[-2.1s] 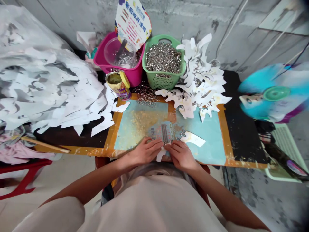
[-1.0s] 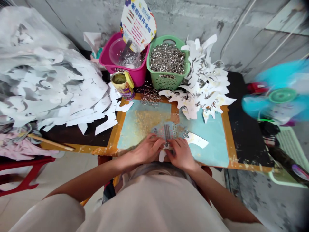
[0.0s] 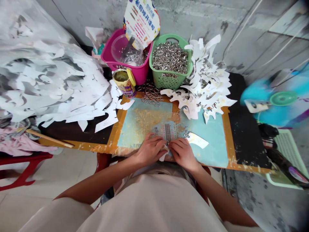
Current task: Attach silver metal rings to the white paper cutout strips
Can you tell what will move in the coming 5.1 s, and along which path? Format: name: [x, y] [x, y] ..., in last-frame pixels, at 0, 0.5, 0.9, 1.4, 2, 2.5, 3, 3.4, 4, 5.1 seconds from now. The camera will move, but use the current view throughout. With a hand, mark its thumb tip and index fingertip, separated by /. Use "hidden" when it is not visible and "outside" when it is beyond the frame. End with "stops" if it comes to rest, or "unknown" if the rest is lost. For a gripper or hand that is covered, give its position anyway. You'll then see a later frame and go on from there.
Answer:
white paper cutout strip with metal rings: [187, 140] [188, 140] [187, 140] [188, 140] [186, 140] [170, 147] [175, 165] [173, 157] [176, 160] [171, 164]
left hand: [167, 149]/[166, 144] [165, 145]/[165, 147] [166, 148]/[166, 147] [167, 146]/[164, 147] [162, 154]/[166, 150] [158, 153]/[159, 143] [174, 156]/[165, 167] [169, 147]/[168, 162] [176, 159]/[164, 164] [168, 157]/[164, 164]
right hand: [171, 148]/[168, 148] [170, 148]/[169, 147] [170, 147]/[168, 146] [171, 146]/[169, 148] [174, 153]/[169, 151] [171, 148]/[173, 148] [180, 162]/[188, 166] [184, 158]/[177, 162] [177, 151]/[184, 160] [189, 163]/[176, 163]

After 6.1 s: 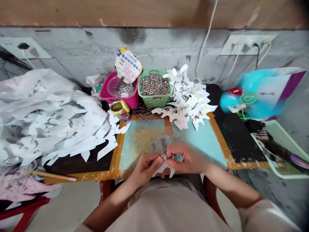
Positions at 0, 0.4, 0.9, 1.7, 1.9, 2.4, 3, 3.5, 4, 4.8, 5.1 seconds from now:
white paper cutout strip with metal rings: [165, 167] [168, 165] [166, 166] [167, 166] [166, 166] [164, 160] [167, 157] [168, 159] [170, 169] [162, 146] [160, 149]
left hand: [163, 163]/[162, 173] [164, 161]/[160, 169] [163, 160]/[159, 167] [158, 157]/[159, 168] [152, 154]/[159, 164] [154, 149]/[160, 159] [159, 149]/[159, 154] [168, 154]/[165, 161] [167, 162]/[161, 167] [152, 148]/[160, 152] [162, 147]/[160, 157]
right hand: [168, 163]/[172, 165] [172, 161]/[172, 163] [167, 157]/[169, 161] [169, 157]/[172, 163] [168, 155]/[172, 163] [173, 156]/[166, 147] [170, 153]/[164, 144] [169, 161]/[162, 148] [170, 161]/[177, 163] [168, 146]/[172, 152] [167, 152]/[168, 154]

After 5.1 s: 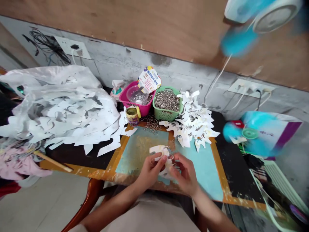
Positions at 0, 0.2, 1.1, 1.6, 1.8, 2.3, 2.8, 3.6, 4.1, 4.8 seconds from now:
white paper cutout strip with metal rings: [164, 159] [165, 163] [162, 170] [161, 174] [158, 166] [153, 163] [159, 166] [154, 156] stops
left hand: [168, 157]/[162, 167] [168, 168]/[159, 174] [154, 171]/[164, 163] [168, 167]/[162, 177] [161, 160]/[162, 171] [147, 143]/[159, 150] [156, 158]/[159, 155] [163, 159]/[162, 158] [163, 159]/[163, 160] [161, 157]/[158, 157]
right hand: [171, 164]/[171, 166] [170, 163]/[176, 174] [170, 164]/[179, 170] [169, 156]/[173, 162] [179, 153]/[173, 154] [169, 155]/[169, 156] [173, 157]/[170, 159] [174, 155]/[169, 156] [172, 155]/[169, 160] [177, 154]/[171, 154]

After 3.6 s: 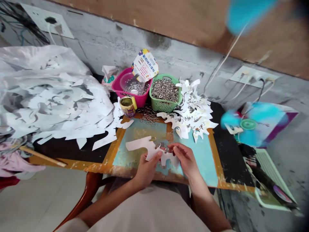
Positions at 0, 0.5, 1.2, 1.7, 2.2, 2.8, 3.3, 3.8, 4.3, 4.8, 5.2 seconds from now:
white paper cutout strip with metal rings: [153, 149] [152, 150] [152, 149] [149, 146] [161, 151] [158, 153] [160, 153] [158, 154] [158, 157] [150, 148] [152, 147]
left hand: [161, 152]/[160, 151] [162, 152]/[161, 153] [159, 150]/[157, 150] [155, 144]/[151, 142] [155, 150]/[166, 153] [165, 154]/[163, 163] [168, 157]/[164, 161] [162, 156]/[158, 167] [156, 147]/[158, 146] [160, 151]/[158, 159] [158, 151]/[153, 158]
right hand: [173, 148]/[168, 148] [170, 147]/[168, 152] [176, 147]/[170, 146] [176, 149]/[170, 148] [169, 145]/[169, 151] [168, 148]/[175, 157] [169, 149]/[176, 160] [169, 157]/[172, 166] [171, 165]/[171, 170] [172, 143]/[180, 129] [162, 151]/[162, 154]

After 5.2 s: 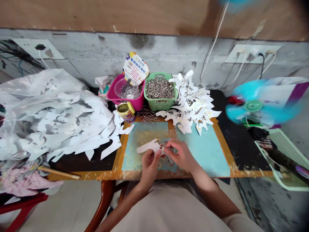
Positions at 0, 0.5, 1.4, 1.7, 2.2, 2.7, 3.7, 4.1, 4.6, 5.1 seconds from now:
white paper cutout strip with metal rings: [154, 148] [167, 162] [169, 153] [169, 157] [170, 157] [168, 157] [167, 157] [166, 158] [164, 155] [164, 154]
left hand: [161, 151]/[157, 158] [162, 157]/[167, 155] [163, 155]/[165, 155] [166, 153]/[167, 154] [165, 154]/[166, 153] [163, 158]/[166, 152] [164, 163]/[167, 152] [162, 165]/[161, 158] [172, 154]/[174, 156] [168, 153]/[169, 156]
right hand: [164, 149]/[165, 153] [171, 149]/[170, 151] [178, 157]/[172, 151] [181, 157]/[177, 153] [178, 155]/[172, 149] [179, 159]/[168, 155] [177, 153]/[173, 145] [175, 154]/[176, 152] [174, 157]/[176, 148] [175, 155]/[180, 161]

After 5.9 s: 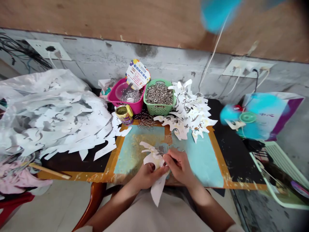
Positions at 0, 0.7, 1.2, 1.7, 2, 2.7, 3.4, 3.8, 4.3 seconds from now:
white paper cutout strip with metal rings: [156, 164] [168, 165] [202, 147] [187, 97] [184, 106] hidden hidden hidden hidden
left hand: [169, 167]/[158, 177] [178, 186]/[168, 175] [165, 176]/[166, 167] [150, 163]/[153, 163] [144, 160]/[146, 158] [149, 161]/[152, 159] [148, 159]/[144, 168] [125, 176]/[116, 167] [119, 178]/[101, 170]
right hand: [164, 156]/[171, 168] [176, 154]/[175, 164] [205, 156]/[219, 145] [186, 110]/[186, 102] [183, 116]/[181, 113] [188, 119]/[185, 117] [191, 120]/[188, 118] [188, 120]/[187, 119] [183, 124]/[180, 123]

